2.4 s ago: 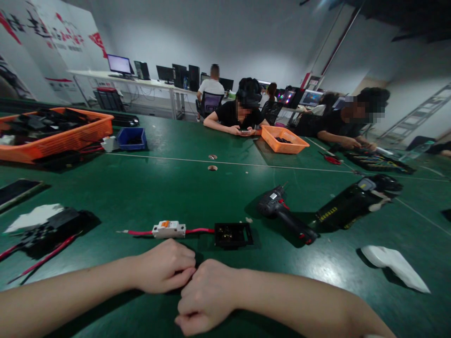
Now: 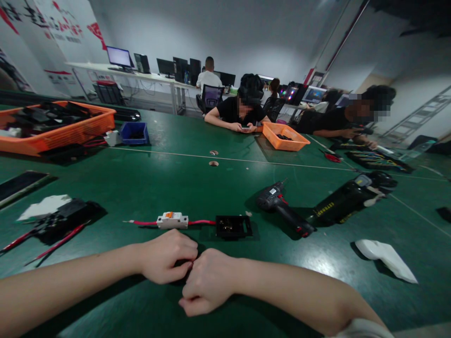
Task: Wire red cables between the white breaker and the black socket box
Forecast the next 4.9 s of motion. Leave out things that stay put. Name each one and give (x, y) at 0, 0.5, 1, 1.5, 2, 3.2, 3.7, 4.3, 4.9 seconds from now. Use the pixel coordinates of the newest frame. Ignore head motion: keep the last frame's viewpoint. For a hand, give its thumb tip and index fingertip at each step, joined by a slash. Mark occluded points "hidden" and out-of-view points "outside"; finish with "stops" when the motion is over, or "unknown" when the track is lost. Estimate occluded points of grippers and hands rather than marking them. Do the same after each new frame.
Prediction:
white breaker wired to black socket box with red cables: (199, 222) (199, 222) (199, 222) (199, 222) (199, 222) (199, 222) (199, 222) (199, 222) (218, 223)
left hand: (192, 267)/(185, 269) (197, 262)/(187, 268) (195, 265)/(185, 269) (185, 272)/(184, 270) (190, 311)/(183, 282) (198, 275)/(183, 277) (201, 265)/(186, 274) (185, 250)/(199, 259) (202, 226)/(222, 224)
right hand: (180, 305)/(197, 296) (180, 304)/(197, 297) (180, 304)/(197, 297) (180, 303)/(195, 294) outside outside/(156, 319) (176, 328)/(158, 312) (178, 336)/(172, 318) (178, 318)/(166, 309)

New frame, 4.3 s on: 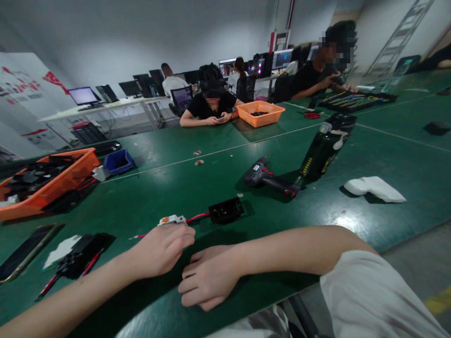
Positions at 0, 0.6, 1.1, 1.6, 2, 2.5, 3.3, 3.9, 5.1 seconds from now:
white breaker wired to black socket box with red cables: (197, 217) (214, 213) (212, 212) (211, 213) (211, 212) (200, 200) (140, 199) (140, 198) (143, 190)
left hand: (180, 242)/(194, 245) (198, 220)/(215, 212) (199, 220)/(215, 214) (197, 219)/(214, 211) (205, 222)/(213, 212) (204, 206)/(200, 200) (142, 197)/(136, 204) (140, 194)/(135, 202) (147, 194)/(144, 181)
right hand: (197, 309)/(190, 298) (194, 296)/(183, 293) (194, 296)/(182, 293) (193, 292)/(182, 290) (192, 292)/(182, 289) (193, 292)/(183, 289) (192, 294)/(183, 289) (189, 293)/(181, 287) (187, 290)/(180, 286)

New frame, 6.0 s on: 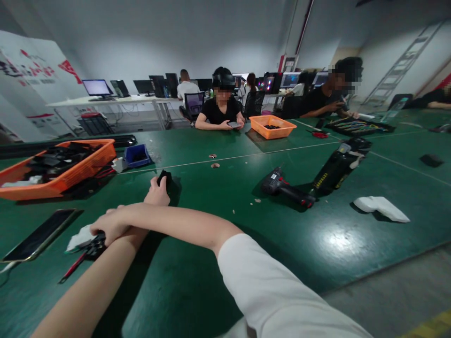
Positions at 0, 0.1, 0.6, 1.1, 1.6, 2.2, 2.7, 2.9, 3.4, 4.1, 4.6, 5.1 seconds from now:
black socket box: (97, 245) (97, 245) (169, 208) (246, 208) stops
left hand: (165, 193)/(165, 177) (163, 193)/(165, 177) (168, 192)/(160, 176) (161, 190)/(151, 181) (163, 188)/(155, 180) (169, 189)/(164, 177) (169, 190)/(166, 177) (169, 191)/(166, 177) (167, 190)/(167, 177) (166, 191)/(167, 177) (164, 189)/(167, 177) (166, 184)/(165, 182)
right hand: (105, 244)/(97, 238) (107, 244)/(98, 240) (169, 217)/(168, 200) (245, 215)/(245, 202) stops

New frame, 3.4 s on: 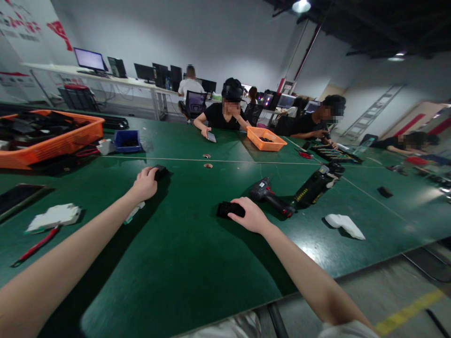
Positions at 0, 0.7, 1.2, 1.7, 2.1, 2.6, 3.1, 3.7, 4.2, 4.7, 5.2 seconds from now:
white breaker wired to black socket box with red cables: (158, 176) (158, 175) (158, 176) (157, 178) (157, 179) (158, 181) (158, 183) (125, 203) (120, 205) (124, 202) (120, 205)
white circuit breaker: (54, 218) (54, 218) (54, 218) (54, 218) (54, 218) (54, 218) (54, 218) (54, 218) (54, 218) (48, 223) (145, 221)
short red cable: (36, 247) (36, 247) (36, 247) (36, 247) (36, 247) (36, 247) (21, 242) (212, 224) stops
right hand: (230, 215)/(231, 205) (230, 214)/(231, 204) (230, 214)/(231, 204) (230, 214)/(231, 205) (233, 213)/(233, 203) (99, 215)/(101, 214) (30, 234)/(37, 237) (215, 223)/(218, 224) (145, 215)/(149, 212) (44, 235)/(51, 218) (146, 233)/(144, 210)

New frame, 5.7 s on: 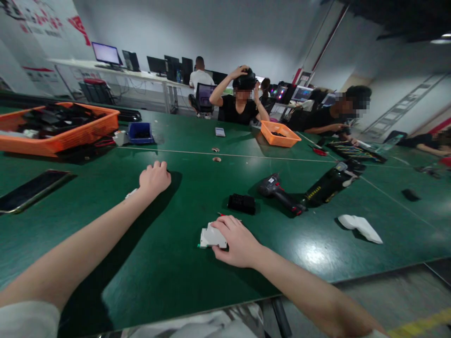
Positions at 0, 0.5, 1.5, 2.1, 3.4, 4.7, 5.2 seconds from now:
white breaker wired to black socket box with red cables: (134, 193) hidden hidden (130, 180) stops
short red cable: hidden hidden hidden (98, 222) hidden (103, 264) hidden
left hand: (168, 172)/(166, 168) (173, 171)/(168, 171) (150, 162)/(145, 162) (137, 159)/(134, 161) (117, 201)/(127, 190) (130, 227)/(133, 226) (231, 193)/(235, 195)

